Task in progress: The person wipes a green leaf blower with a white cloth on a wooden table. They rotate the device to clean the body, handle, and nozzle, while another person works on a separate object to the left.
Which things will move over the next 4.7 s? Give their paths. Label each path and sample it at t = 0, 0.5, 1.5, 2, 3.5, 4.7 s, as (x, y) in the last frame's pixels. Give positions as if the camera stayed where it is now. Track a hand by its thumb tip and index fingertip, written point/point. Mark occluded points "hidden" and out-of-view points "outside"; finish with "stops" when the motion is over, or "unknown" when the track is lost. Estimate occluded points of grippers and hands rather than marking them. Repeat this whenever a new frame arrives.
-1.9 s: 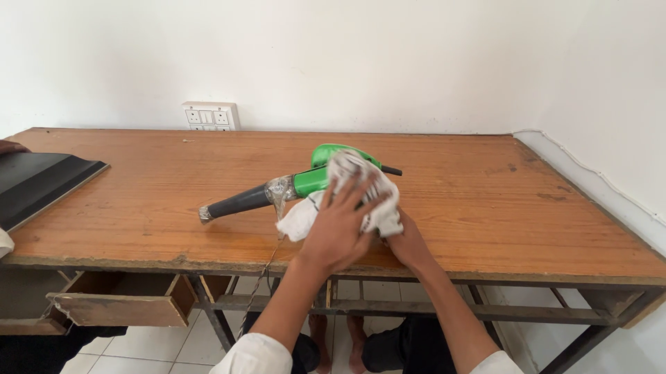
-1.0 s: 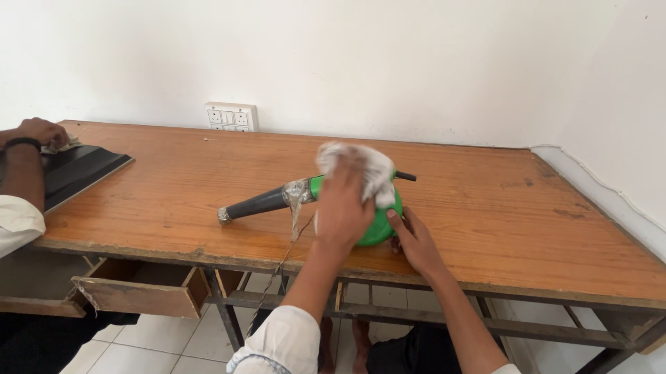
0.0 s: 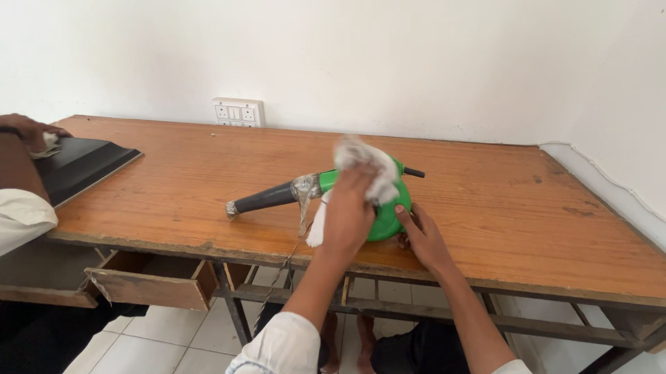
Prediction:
white cloth: (362, 177) (338, 177) (335, 175) (372, 170) (348, 185) (377, 242)
left hand: (366, 199)/(379, 167) (361, 181)/(335, 157) (335, 189)/(325, 155) (394, 177)/(372, 148) (331, 203)/(343, 181) (385, 256)/(387, 237)

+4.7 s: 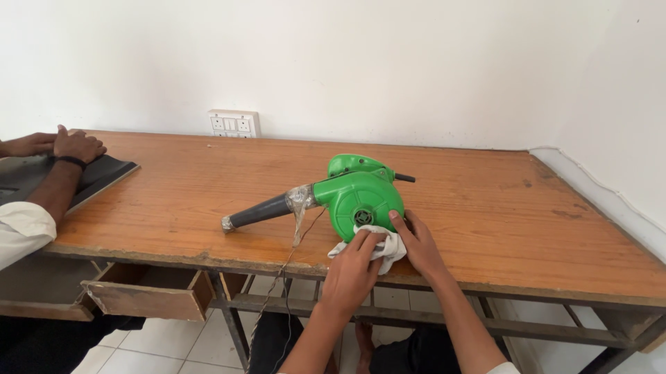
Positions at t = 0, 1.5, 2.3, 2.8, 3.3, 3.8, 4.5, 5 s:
white cloth: (375, 245) (386, 198) (399, 220) (409, 217) (374, 194) (372, 193) (388, 240) (387, 230)
left hand: (383, 259)/(384, 240) (396, 230)/(394, 191) (339, 216)/(315, 225) (336, 209)/(328, 210) (335, 211)/(329, 215) (336, 210)/(329, 212) (322, 201)/(334, 210) (324, 202)/(337, 215)
right hand: (395, 213)/(388, 218) (370, 242)/(401, 195) (404, 227)/(406, 196) (405, 212)/(408, 194) (362, 217)/(364, 188) (379, 211)/(360, 190) (395, 245)/(399, 222) (379, 264)/(382, 224)

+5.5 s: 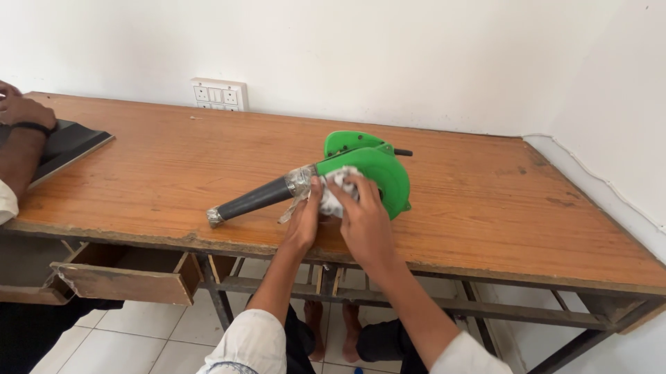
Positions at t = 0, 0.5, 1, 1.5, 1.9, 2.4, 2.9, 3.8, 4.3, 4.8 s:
white cloth: (338, 189) (327, 183) (379, 225) (397, 178) (405, 197) (405, 191) (403, 191) (397, 187) (396, 186) (385, 155)
left hand: (315, 179)/(324, 193) (315, 180)/(322, 192) (333, 190)/(330, 197) (343, 203)/(331, 198) stops
right hand: (349, 208)/(329, 183) (342, 212)/(327, 176) (397, 240)/(387, 212) (381, 201)/(385, 172) (413, 191)/(401, 186) (413, 189)/(401, 185) (412, 191)/(409, 182) (403, 196)/(405, 172) (397, 198)/(395, 175) (391, 169)/(388, 142)

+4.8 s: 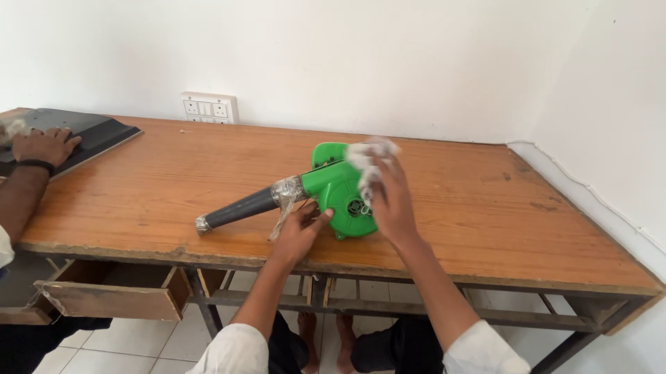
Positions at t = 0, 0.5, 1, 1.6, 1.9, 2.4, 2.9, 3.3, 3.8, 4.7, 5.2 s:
green leaf blower: (339, 190) (339, 192) (334, 191) (336, 193) (337, 193) (336, 192) (336, 190) (335, 192) (335, 192) (331, 196) (324, 201)
white cloth: (370, 166) (328, 167) (332, 172) (358, 162) (347, 170) (306, 175) (301, 174) (311, 173) (324, 171) (354, 183) (344, 195)
left hand: (331, 212)/(325, 204) (331, 214)/(325, 204) (327, 213)/(324, 204) (327, 212)/(323, 205) (328, 214)/(325, 205) (328, 213)/(321, 205) (324, 218)/(323, 211) (325, 215)/(321, 204) (326, 214)/(321, 205) (314, 206)/(311, 197) (299, 197)/(300, 196)
right hand: (377, 180)/(372, 154) (329, 173)/(326, 162) (345, 179)/(326, 164) (372, 158)/(367, 143) (355, 174)/(342, 159) (309, 188)/(293, 177) (307, 186)/(290, 175) (314, 188)/(301, 172) (326, 177)/(313, 165) (363, 178)/(352, 161) (352, 186)/(343, 167)

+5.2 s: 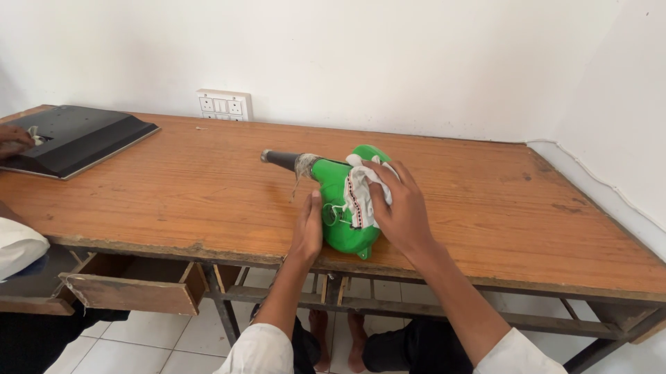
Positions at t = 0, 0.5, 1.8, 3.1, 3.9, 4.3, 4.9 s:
white cloth: (365, 191) (361, 185) (397, 178) (392, 218) (392, 212) (393, 229) (399, 223)
left hand: (316, 193)/(316, 191) (349, 206)/(321, 185) (365, 229)/(317, 187) (355, 208)/(320, 186) stops
right hand: (373, 182)/(365, 163) (371, 177)/(365, 153) (412, 181)/(416, 157) (394, 226)/(397, 202) (397, 227)/(395, 212) (400, 237)/(401, 221) (410, 224)/(416, 211)

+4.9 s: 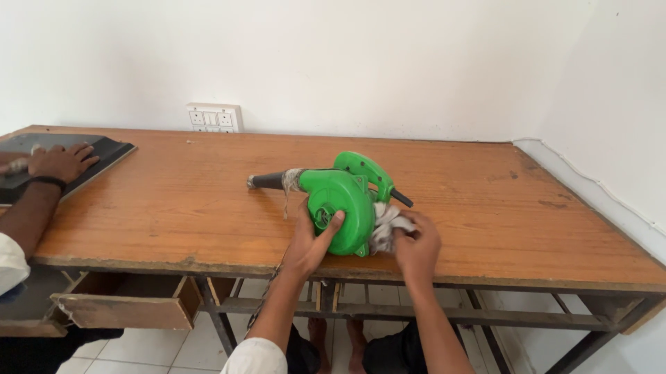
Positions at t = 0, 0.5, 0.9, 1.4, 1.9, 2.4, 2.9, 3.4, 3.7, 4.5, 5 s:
white cloth: (387, 225) (393, 211) (392, 219) (389, 228) (359, 205) (354, 173) (420, 159) (428, 208) (424, 169) (398, 198) (401, 196)
left hand: (341, 212)/(315, 192) (340, 211)/(312, 192) (341, 212)/(315, 193) (340, 213)/(314, 193) (345, 221)/(311, 194) (353, 226)/(318, 203) stops
right hand: (398, 226)/(403, 213) (399, 209)/(404, 192) (398, 223)/(406, 207) (389, 225)/(399, 221) (360, 217)/(355, 202) (342, 192)/(355, 158) (444, 133)/(442, 140) (459, 151)/(445, 154) (466, 121)/(434, 110) (405, 192)/(406, 192) (412, 177)/(418, 184)

